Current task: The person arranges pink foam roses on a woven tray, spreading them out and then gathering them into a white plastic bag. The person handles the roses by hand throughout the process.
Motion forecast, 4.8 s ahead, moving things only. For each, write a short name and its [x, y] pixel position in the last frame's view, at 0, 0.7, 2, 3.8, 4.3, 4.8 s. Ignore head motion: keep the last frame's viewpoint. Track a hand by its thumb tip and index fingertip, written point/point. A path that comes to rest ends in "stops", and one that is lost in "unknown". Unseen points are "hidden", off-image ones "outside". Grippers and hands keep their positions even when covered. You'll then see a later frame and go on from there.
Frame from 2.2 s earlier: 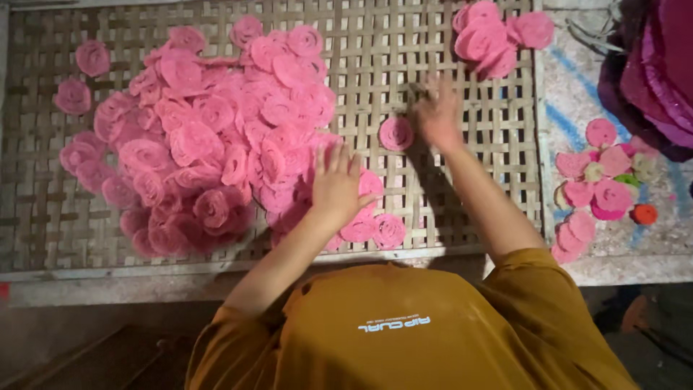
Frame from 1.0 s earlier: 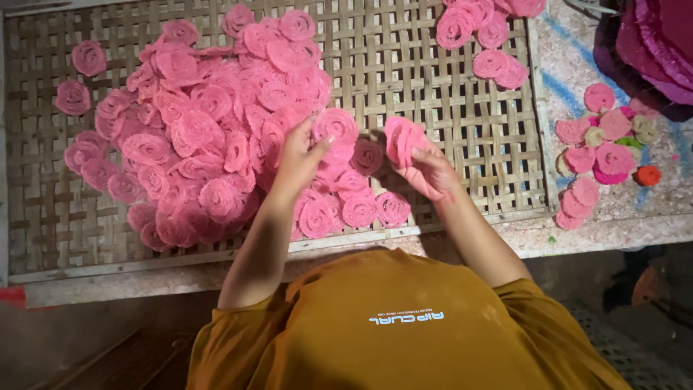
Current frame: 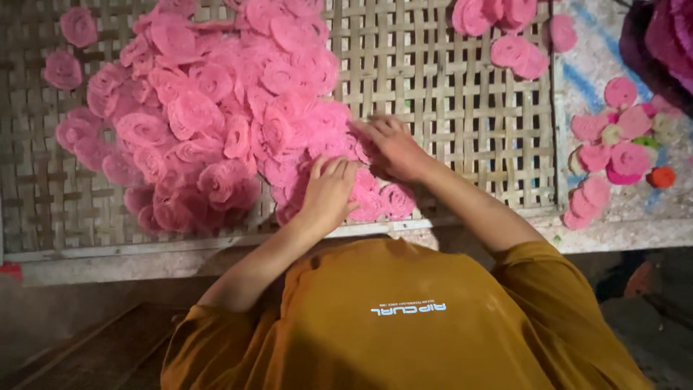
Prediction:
pink foam rose: [396, 200] [404, 173] hidden hidden hidden hidden
pink foam rose: hidden hidden hidden hidden [309, 101] [333, 91]
left hand: [359, 206]/[359, 165] [345, 180]/[332, 152] [359, 110]/[334, 54] [262, 125]/[263, 81] [300, 109]/[306, 64] [327, 89]/[338, 54]
right hand: [379, 151]/[366, 123] [407, 183]/[403, 167] [360, 57]/[374, 39] [351, 109]/[359, 82] [388, 100]/[377, 88] [367, 172]/[369, 156]

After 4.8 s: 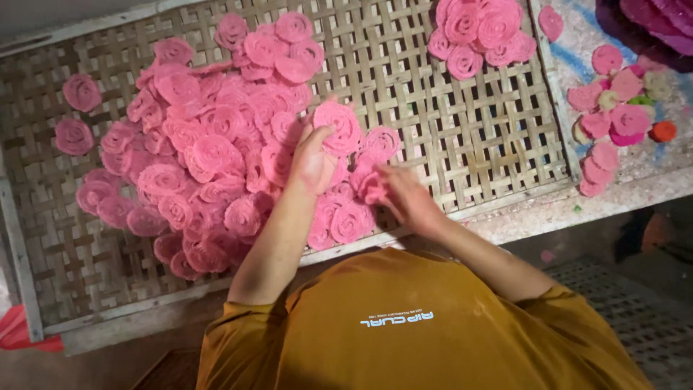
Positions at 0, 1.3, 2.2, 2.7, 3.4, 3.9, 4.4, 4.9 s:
pink foam rose: hidden hidden [357, 112] [482, 76] hidden hidden hidden hidden
pink foam rose: hidden hidden [440, 123] [528, 78] hidden hidden hidden hidden
pink foam rose: hidden [409, 187] [409, 187] [409, 187] [410, 181] [367, 138] [491, 114] hidden
left hand: [331, 127]/[334, 94] [454, 73]/[449, 35] [342, 101]/[358, 83] [481, 40]/[478, 45] [343, 186]/[346, 147] [314, 149]/[310, 127] [414, 118]/[411, 93] [311, 174]/[312, 160]
right hand: [382, 195]/[382, 181] [530, 73]/[543, 63] [456, 110]/[426, 117] [540, 71]/[536, 65] [417, 174]/[420, 158] [367, 141]/[365, 121] [498, 117]/[488, 129] [362, 151]/[368, 126]

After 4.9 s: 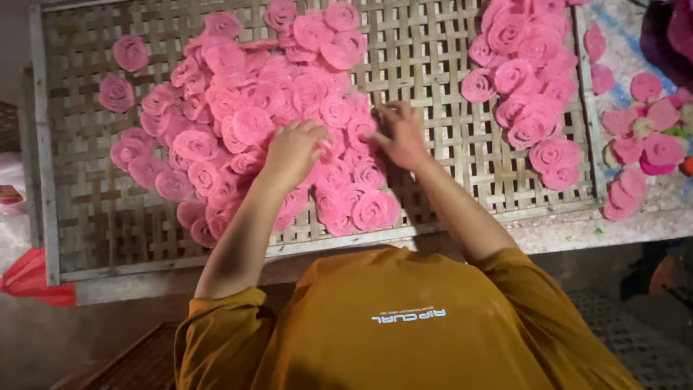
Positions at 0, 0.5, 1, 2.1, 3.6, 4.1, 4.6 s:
bunch of pink foam roses: [363, 130] [424, 119] [493, 121] hidden hidden hidden hidden
pink foam rose: hidden hidden hidden hidden hidden [387, 127] [391, 100]
left hand: [320, 151]/[324, 138] [373, 115]/[375, 92] [450, 103]/[455, 87] [342, 182]/[334, 169] [346, 79]/[344, 58] [334, 62]/[332, 42] [340, 64]/[338, 45]
right hand: [376, 139]/[388, 115] [422, 139]/[432, 102] [502, 134]/[523, 107] [421, 151]/[414, 133] [372, 87]/[378, 60] [390, 120]/[385, 109] [405, 102]/[399, 88]

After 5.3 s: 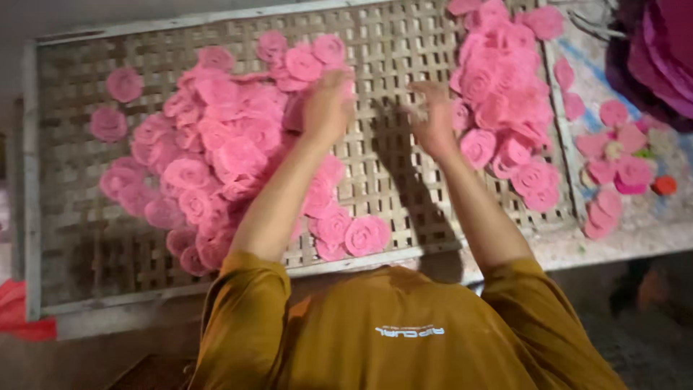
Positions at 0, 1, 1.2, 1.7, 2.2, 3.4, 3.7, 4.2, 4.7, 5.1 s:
pink foam rose: hidden [260, 65] [249, 50] [425, 88] hidden hidden hidden hidden hidden hidden
pink foam rose: hidden [312, 61] [347, 50] [482, 83] hidden hidden hidden hidden hidden hidden
pink foam rose: [273, 47] [273, 47] [273, 47] [273, 47] [273, 47] [264, 31] [408, 81] hidden hidden hidden
bunch of pink foam roses: hidden hidden [302, 62] [302, 62] [302, 62] [322, 45] [447, 51] hidden hidden hidden
pink foam rose: hidden hidden hidden hidden hidden hidden hidden hidden [253, 84] [308, 77]
bunch of pink foam roses: hidden hidden hidden hidden hidden hidden hidden [297, 113] [344, 116] [377, 113]
left hand: [348, 104]/[349, 80] [254, 67]/[245, 51] [222, 38]/[243, 27] [399, 74]/[421, 70] [443, 105]/[454, 105] [268, 32]/[261, 21] [390, 77]/[388, 66] [277, 112]/[260, 82] [244, 78]/[244, 61] [296, 67]/[303, 55]
right hand: [410, 111]/[414, 89] [319, 60]/[319, 45] [354, 53]/[350, 42] [489, 92]/[506, 70] [436, 49]/[456, 12] [328, 51]/[334, 32] [444, 58]/[461, 31] [301, 119]/[310, 92] [349, 100]/[328, 96] [389, 90]/[370, 95]

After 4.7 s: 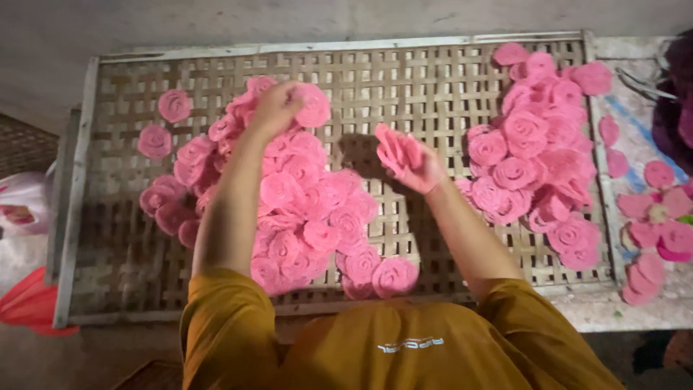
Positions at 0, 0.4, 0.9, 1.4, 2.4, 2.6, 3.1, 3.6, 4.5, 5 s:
pink foam rose: [310, 105] [367, 107] [481, 110] hidden hidden hidden hidden hidden hidden hidden
bunch of pink foam roses: [398, 151] [433, 150] [554, 116] hidden hidden hidden hidden hidden hidden hidden
bunch of pink foam roses: hidden hidden hidden hidden hidden hidden hidden [318, 147] [389, 145] [437, 170]
pink foam rose: hidden hidden hidden hidden hidden hidden hidden hidden [366, 196] [378, 187]
left hand: [302, 98]/[304, 82] [358, 98]/[365, 83] [471, 103]/[479, 93] [258, 85]/[259, 83] [466, 113]/[476, 115] [525, 163]/[512, 129] [315, 136]/[301, 98] [244, 124]/[241, 98] [372, 202]/[369, 174] [374, 195]/[378, 171]
right hand: [407, 135]/[384, 127] [450, 128]/[429, 131] [537, 120]/[569, 104] [304, 113]/[288, 100] [550, 138]/[552, 132] [575, 153]/[598, 147] [341, 155]/[342, 144] [330, 144]/[327, 129] [409, 143]/[392, 142] [458, 164]/[443, 165]

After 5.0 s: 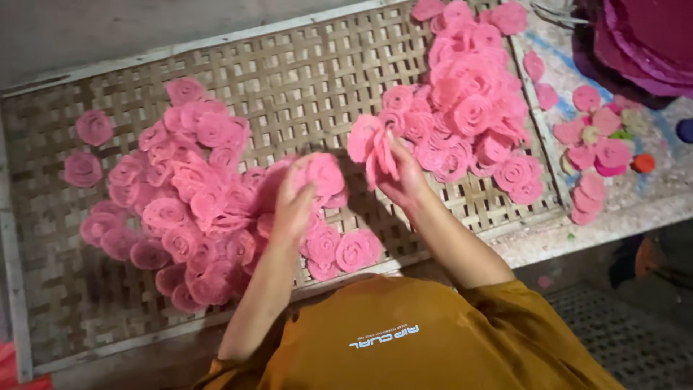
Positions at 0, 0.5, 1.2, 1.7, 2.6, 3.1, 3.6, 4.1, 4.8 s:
pink foam rose: [358, 250] [358, 250] [358, 239] [379, 217] hidden hidden hidden hidden hidden
bunch of pink foam roses: hidden hidden hidden hidden hidden hidden [297, 187] [372, 168] [418, 108]
pink foam rose: hidden hidden hidden hidden hidden hidden [213, 201] [333, 166] [342, 142]
left hand: [318, 185]/[317, 160] [349, 188]/[349, 155] [273, 211]/[266, 188] [320, 213]/[310, 179] [435, 120]/[425, 112] [250, 218]/[244, 179] [211, 192]/[208, 186] [335, 165]/[330, 150] [338, 135]/[332, 117]
right hand: [392, 135]/[377, 140] [464, 155]/[492, 137] [358, 244]/[351, 230] [393, 217]/[387, 197] [479, 116]/[505, 89] [285, 189]/[285, 151] [305, 191]/[304, 165] [381, 177]/[386, 151] [429, 113]/[438, 91]

